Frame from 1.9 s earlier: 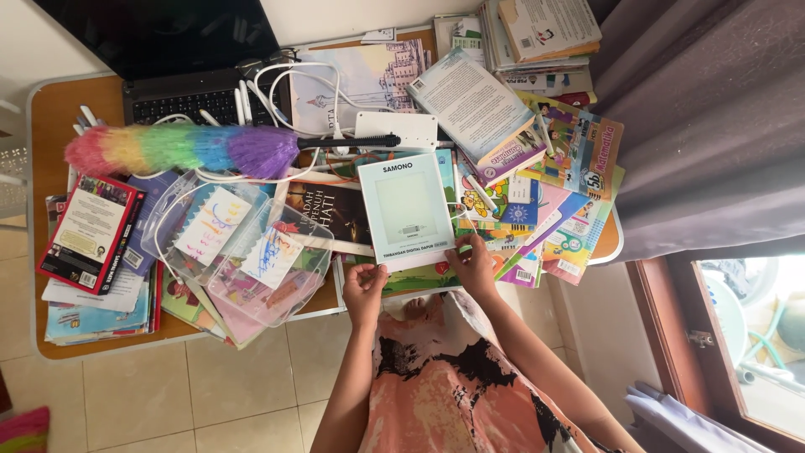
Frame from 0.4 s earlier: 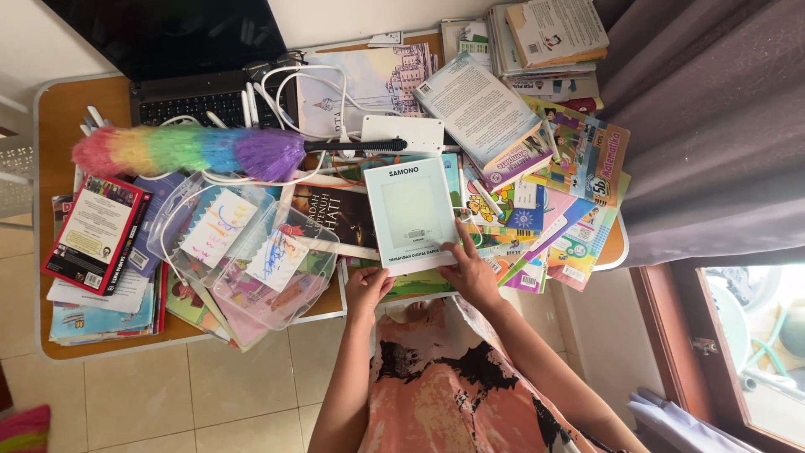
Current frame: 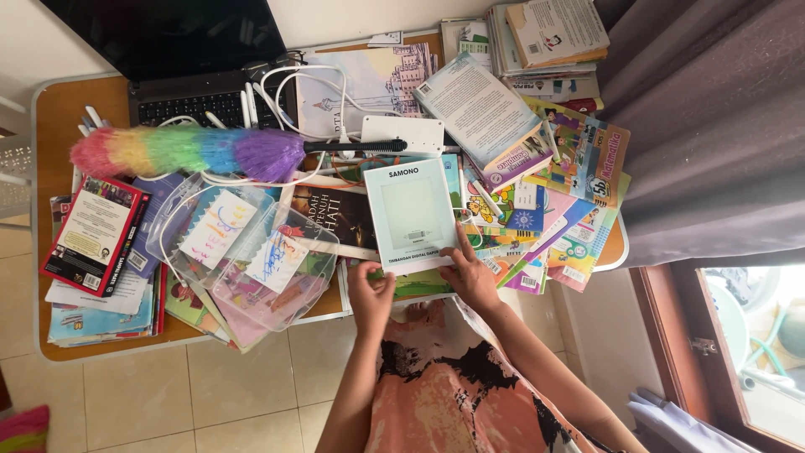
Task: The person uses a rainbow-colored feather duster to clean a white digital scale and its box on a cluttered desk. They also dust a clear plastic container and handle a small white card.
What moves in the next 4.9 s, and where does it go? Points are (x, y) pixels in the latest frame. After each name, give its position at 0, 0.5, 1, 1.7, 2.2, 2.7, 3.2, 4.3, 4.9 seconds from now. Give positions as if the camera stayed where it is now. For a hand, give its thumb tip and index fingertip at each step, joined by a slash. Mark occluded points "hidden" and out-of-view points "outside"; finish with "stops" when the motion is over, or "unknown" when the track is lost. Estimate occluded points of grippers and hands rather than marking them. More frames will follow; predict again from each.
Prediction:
white Samono digital scale box: (411, 215) (413, 216) (413, 215) (411, 216) (420, 208) (379, 234) (243, 322) outside outside
left hand: (392, 275)/(379, 266) (400, 272)/(399, 253) (395, 269)/(398, 250) (398, 268)/(366, 230) (417, 270)/(385, 237) (386, 294)/(349, 270) (259, 385)/(231, 361) outside outside
right hand: (439, 269)/(441, 254) (440, 267)/(442, 256) (450, 259)/(443, 246) (443, 241)/(450, 224) (460, 230)/(455, 216) (427, 243)/(421, 223) (303, 316)/(297, 299) (1, 329)/(24, 302) outside

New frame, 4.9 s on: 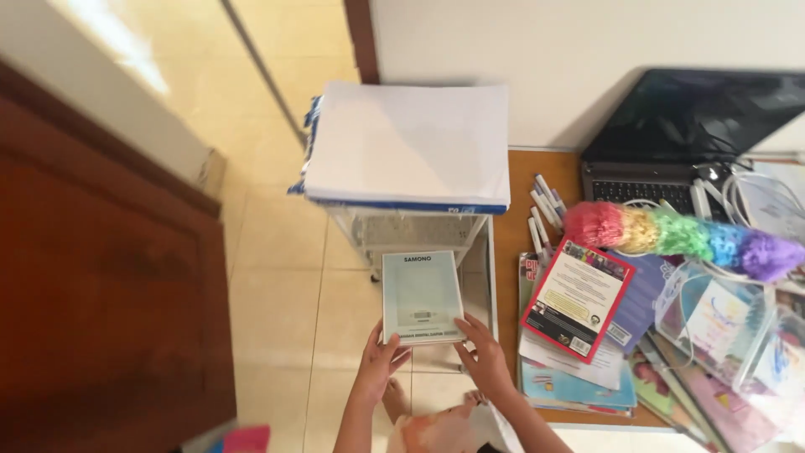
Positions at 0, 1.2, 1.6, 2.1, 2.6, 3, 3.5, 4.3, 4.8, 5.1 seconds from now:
white Samono digital scale box: (421, 297) (432, 231) (433, 228) (438, 222) stops
clear plastic case with scribbled labels: (742, 333) (742, 333) (742, 333) (742, 333) (742, 333) (742, 333) (742, 333) (740, 351) (769, 360) (802, 381)
left hand: (396, 335)/(386, 318) (411, 253)/(398, 234) (413, 249)/(400, 232) (429, 329)/(420, 306) (497, 373)/(498, 352) (572, 399)/(570, 381) (691, 396)/(682, 374) (717, 340)/(706, 331) (733, 384)/(709, 380) (765, 389)/(704, 378)
right hand: (458, 344)/(455, 320) (443, 274)/(454, 247) (447, 271)/(458, 245) (459, 344)/(461, 317) (602, 423)/(599, 403) outside outside outside outside outside

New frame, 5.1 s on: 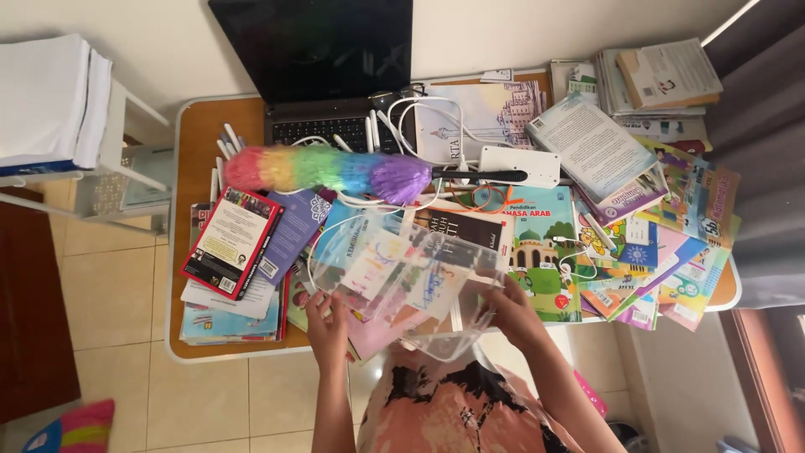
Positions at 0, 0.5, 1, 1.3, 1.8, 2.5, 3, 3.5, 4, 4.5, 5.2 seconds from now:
clear plastic case with scribbled labels: (402, 282) (457, 292) (484, 240) (480, 226) (487, 207) (497, 215) (502, 216) (503, 213) (513, 214) (472, 237) (348, 355)
rainbow feather duster: (350, 172) (350, 172) (350, 172) (350, 172) (350, 172) (350, 172) (350, 172) (350, 172) (350, 172) (350, 172) (376, 195)
white marker pen: (599, 232) (599, 232) (599, 232) (599, 232) (599, 232) (604, 230) (587, 238) (598, 242) (611, 244) hidden hidden
left hand: (335, 294)/(322, 292) (354, 287)/(360, 287) (459, 312)/(438, 267) (451, 275)/(433, 239) (468, 255)/(446, 227) (477, 260)/(460, 241) (481, 266)/(471, 247) (481, 266)/(470, 247) (504, 238)/(489, 239) (453, 273)/(444, 259) (343, 433)/(329, 410)
right hand: (485, 295)/(478, 277) (546, 317)/(534, 289) (524, 327)/(537, 295) (530, 290)/(535, 273) (543, 266)/(541, 256) (608, 244)/(611, 240) (596, 252)/(591, 247) (607, 254)/(601, 250) (611, 253)/(614, 248) (550, 179)/(542, 169) (508, 217)/(502, 202)

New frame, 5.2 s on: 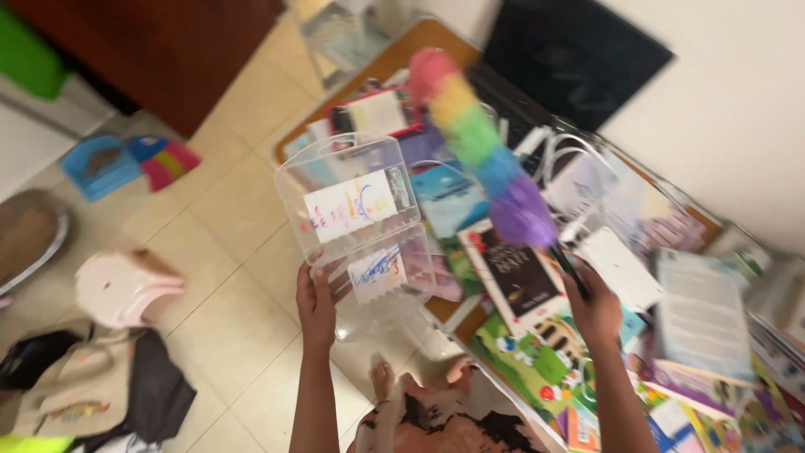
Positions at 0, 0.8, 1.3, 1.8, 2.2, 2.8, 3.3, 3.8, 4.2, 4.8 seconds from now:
clear plastic case with scribbled labels: (365, 242) (185, 274) (199, 289) (183, 300) (189, 300) (216, 304) (213, 308) (215, 303) (187, 263) (185, 242)
rainbow feather duster: (491, 164) (288, 318) (303, 333) (345, 314) (301, 320) (308, 314) (326, 309) (307, 313) (335, 318) (293, 357)
left hand: (319, 270)/(323, 253) (156, 331)/(148, 309) (157, 341)/(159, 321) (145, 330)/(145, 313) (158, 328)/(158, 312) (183, 323)/(187, 310) (181, 329)/(184, 316) (183, 323)/(184, 309) (156, 294)/(158, 282) (159, 281)/(165, 271)
right hand: (566, 278)/(572, 266) (418, 367)/(419, 353) (425, 377)/(423, 364) (438, 380)/(442, 366) (413, 387)/(417, 372) (406, 387)/(408, 374) (408, 385)/(414, 370) (409, 389)/(412, 372) (443, 400)/(441, 384) (411, 406)/(410, 395)

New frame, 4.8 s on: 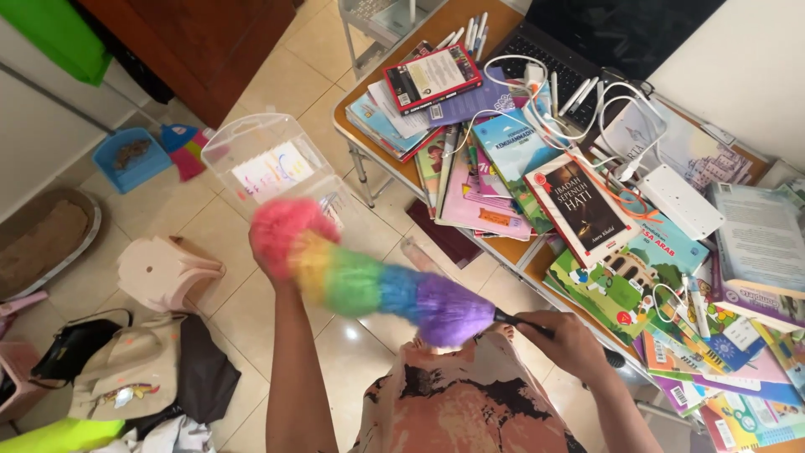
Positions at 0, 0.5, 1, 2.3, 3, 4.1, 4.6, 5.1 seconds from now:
clear plastic case with scribbled labels: (283, 186) (301, 206) (438, 217) (618, 217) (628, 216) (663, 197) stops
rainbow feather duster: (392, 292) (409, 228) (655, 165) (772, 210) stops
white marker pen: (699, 308) (699, 308) hidden (674, 310) (683, 308) (621, 268) (611, 247) (566, 241)
left hand: (262, 222)/(264, 215) (273, 231)/(265, 224) (384, 224)/(387, 221) (569, 202)/(563, 201) (569, 203)/(566, 199) (611, 275)/(602, 272) (553, 241)/(552, 234) (559, 253)/(549, 243)
right hand: (520, 325)/(512, 319) (510, 303)/(511, 296) (694, 294)/(702, 291) (680, 317)/(685, 311) (699, 307)/(682, 298) (641, 265)/(645, 253) (630, 239)/(635, 233) (579, 225)/(585, 212)

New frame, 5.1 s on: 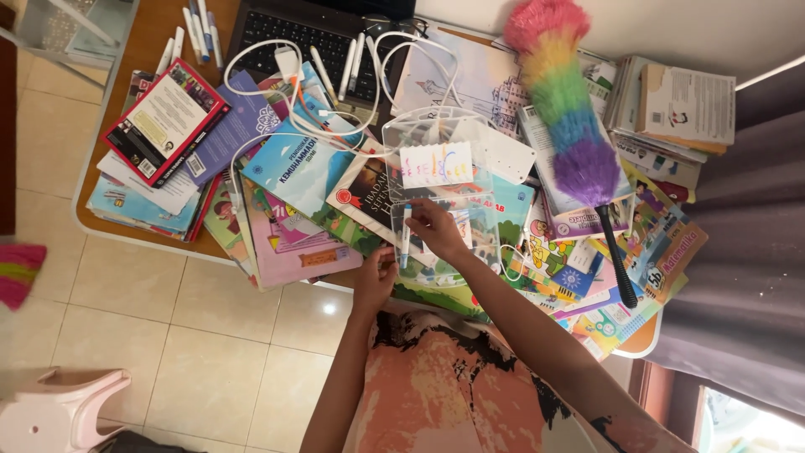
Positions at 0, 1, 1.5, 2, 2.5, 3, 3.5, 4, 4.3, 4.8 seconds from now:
left hand: (399, 261)/(391, 248) (418, 271)/(396, 252) (417, 272)/(403, 255) (415, 274)/(402, 257) (413, 270)/(404, 260) (412, 266)/(410, 265) (409, 263)/(410, 264) (410, 264)/(410, 266) stops
right hand: (407, 222)/(408, 203) (404, 232)/(409, 225) (407, 232)/(413, 230) (403, 234)/(412, 231) (402, 235)/(412, 232) (402, 234)/(411, 233) (404, 234)/(412, 233) (405, 234)/(412, 233) (409, 240)/(413, 239) (407, 245)/(415, 246)

